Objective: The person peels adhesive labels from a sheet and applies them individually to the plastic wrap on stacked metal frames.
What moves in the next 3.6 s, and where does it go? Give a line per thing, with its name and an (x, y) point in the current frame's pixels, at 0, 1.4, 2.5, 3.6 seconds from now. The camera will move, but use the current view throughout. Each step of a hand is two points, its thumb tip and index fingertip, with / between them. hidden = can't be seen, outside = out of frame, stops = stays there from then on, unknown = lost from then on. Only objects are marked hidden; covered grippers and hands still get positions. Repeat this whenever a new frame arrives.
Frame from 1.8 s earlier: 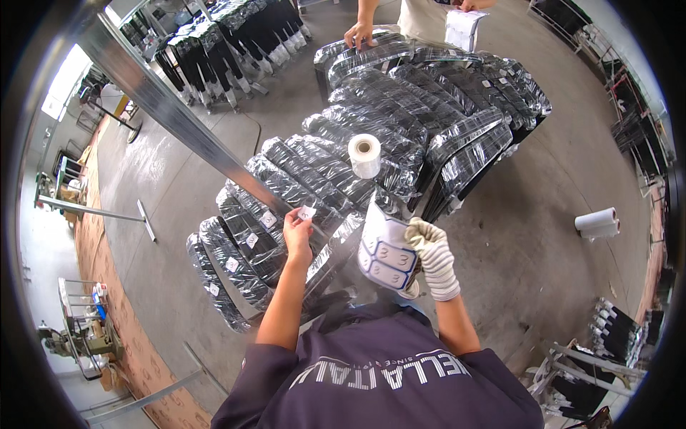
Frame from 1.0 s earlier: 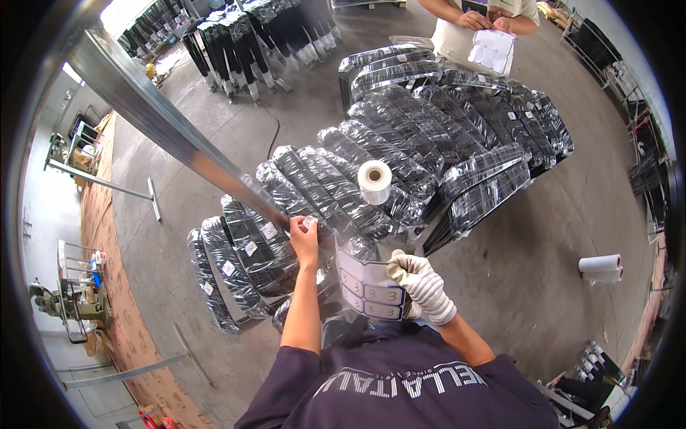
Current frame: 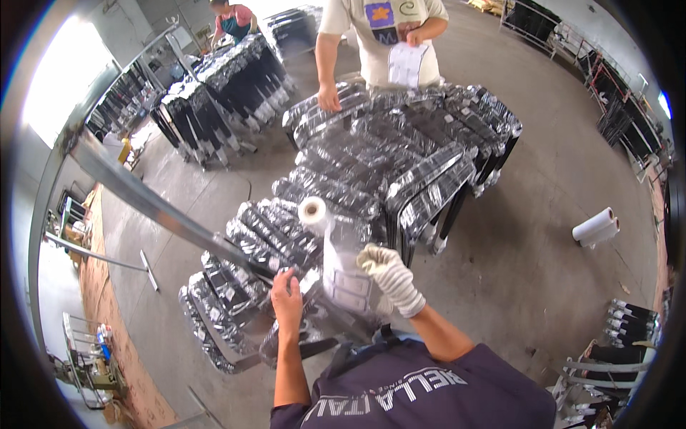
sheet of blue-bordered labels: (350, 277) (331, 216) (331, 273) (327, 282)
loose white work glove: hidden (363, 243) (380, 275) (377, 282)
left hand: (299, 283)/(292, 274) (340, 229)/(335, 216) (276, 247)/(273, 246) (293, 254)/(275, 244)
right hand: (358, 262)/(355, 262) (343, 200)/(333, 215) (333, 247)/(336, 257) (328, 256)/(330, 265)

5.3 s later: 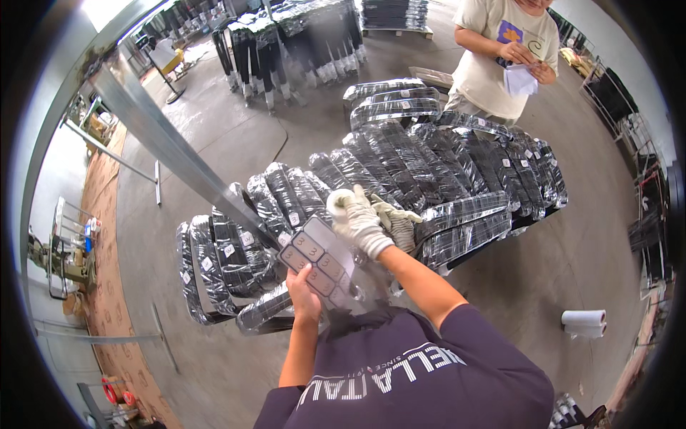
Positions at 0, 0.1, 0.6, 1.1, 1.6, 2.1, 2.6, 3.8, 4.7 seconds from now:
sheet of blue-bordered labels: (318, 257) (323, 255) (349, 260) (354, 268) (318, 309) (266, 310) (321, 273) (359, 285) (351, 278)
small roll of stretch film: (341, 206) (345, 201) (430, 179) (407, 174) (264, 255) (217, 251) stops
left hand: (310, 264)/(304, 252) (312, 264)/(305, 252) (334, 267)/(329, 254) (339, 274)/(334, 263) (305, 318)/(298, 298) (260, 321)/(247, 315) (308, 272)/(271, 254) (338, 279)/(347, 272) (335, 263)/(335, 262)
right hand: (340, 224)/(343, 199) (339, 213)/(344, 195) (421, 182)/(427, 171) (400, 180)/(408, 165) (266, 279)/(258, 253) (219, 270)/(216, 241) (336, 256)/(329, 251) (342, 253)/(340, 265) (350, 266)/(347, 258)

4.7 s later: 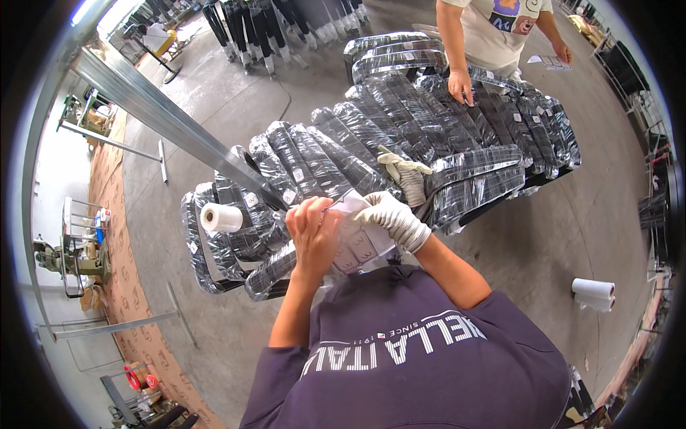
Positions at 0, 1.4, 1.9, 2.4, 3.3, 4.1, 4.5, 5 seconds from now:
sheet of blue-bordered labels: (356, 234) (377, 232) (379, 222) (377, 222) (398, 232) (403, 229) (406, 213) (375, 205)
left hand: (338, 219)/(338, 217) (324, 177)/(318, 171) (340, 189)/(333, 175) (370, 211)/(373, 190) (344, 171)/(343, 166) (368, 182)/(353, 161) (374, 198)/(359, 180) (354, 183)/(342, 171)
right hand: (354, 220)/(351, 213) (380, 215)/(379, 215) (387, 202)/(384, 203) (382, 183)/(376, 196) (407, 203)/(406, 206) (414, 205)/(413, 207) (418, 193)/(416, 195) (396, 213)/(387, 209)

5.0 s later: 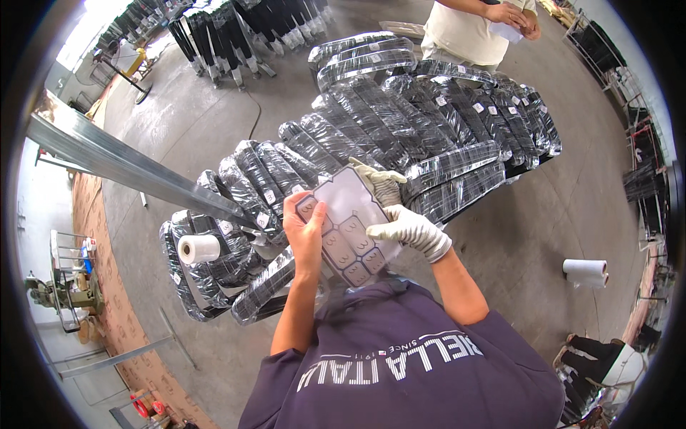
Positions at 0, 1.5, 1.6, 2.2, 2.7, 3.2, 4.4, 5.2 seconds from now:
sheet of blue-bordered labels: (349, 225) (348, 241) (348, 241) (355, 251) (361, 240) (360, 221) (407, 222) (400, 201)
small white numbered label: hidden hidden hidden hidden hidden hidden (311, 169) (321, 157)
left hand: (325, 204)/(312, 192) (335, 239)/(334, 237) (335, 239)/(334, 238) (338, 242)/(335, 239) (345, 237)/(340, 232) (352, 234)/(352, 231) (314, 179)/(308, 163) (317, 165)/(313, 142)
right hand: (371, 233)/(363, 227) (351, 245)/(347, 235) (353, 245)/(348, 235) (358, 245)/(350, 235) (360, 242)/(356, 231) (363, 235)/(367, 227) (415, 216)/(410, 214) (405, 200)/(408, 203)

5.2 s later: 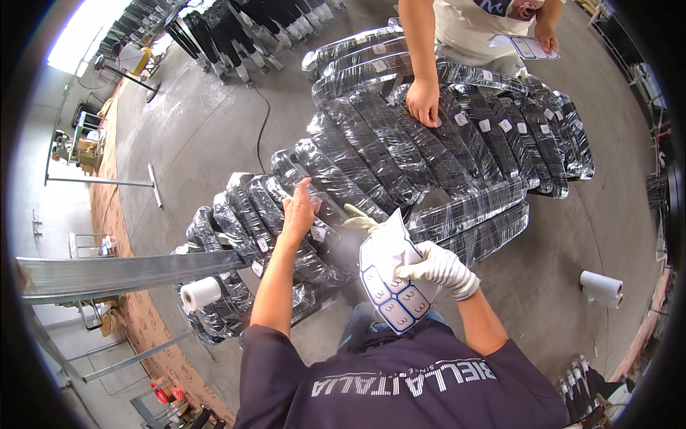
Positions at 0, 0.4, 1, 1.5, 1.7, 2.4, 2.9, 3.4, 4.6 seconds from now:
sheet of blue-bordered labels: (393, 273) (389, 282) (399, 283) (391, 304) (387, 291) (371, 208) (383, 210) (403, 212) (411, 211)
small white numbered label: hidden hidden hidden hidden hidden hidden hidden (367, 244) (344, 187)
left hand: (314, 202)/(307, 178) (322, 203)/(317, 201) (293, 207)/(289, 196) (326, 244)/(316, 225) (339, 225)/(319, 207) (346, 224)/(323, 204) (377, 226)/(372, 204) (365, 229)/(362, 231) (345, 191)/(341, 183)
right hand: (399, 274)/(402, 275) (395, 282)/(397, 283) (410, 282)/(412, 271) (403, 304)/(415, 289) (394, 291)/(408, 281) (373, 202)/(371, 201) (385, 202)/(387, 217) (417, 202)/(415, 204) (423, 195)/(425, 201)

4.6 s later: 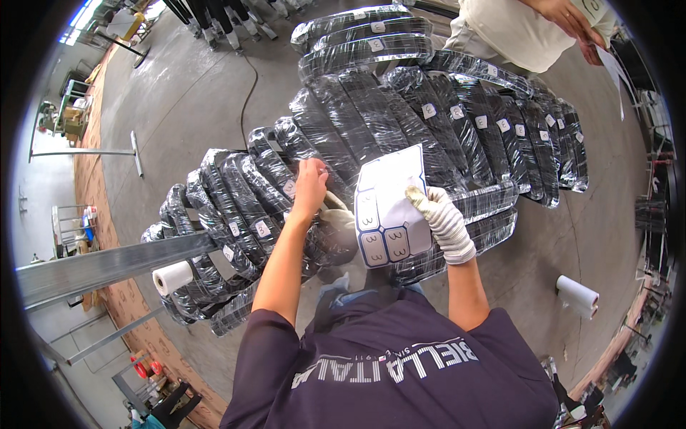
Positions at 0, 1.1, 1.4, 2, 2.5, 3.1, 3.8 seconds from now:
sheet of blue-bordered labels: (391, 207) (376, 188) (376, 210) (381, 221) (388, 227) (381, 217) (375, 217)
left hand: (324, 175)/(320, 166) (363, 215)/(357, 197) (371, 226)/(370, 211) (378, 234)/(378, 226) (373, 230)/(373, 229) (371, 231)/(368, 216) (363, 225)/(360, 223)
right hand: (406, 192)/(407, 197) (391, 220)/(383, 213) (389, 221)/(379, 217) (392, 218)/(391, 228) (402, 205)/(391, 211) (387, 222)/(379, 219) (375, 222)/(371, 218)

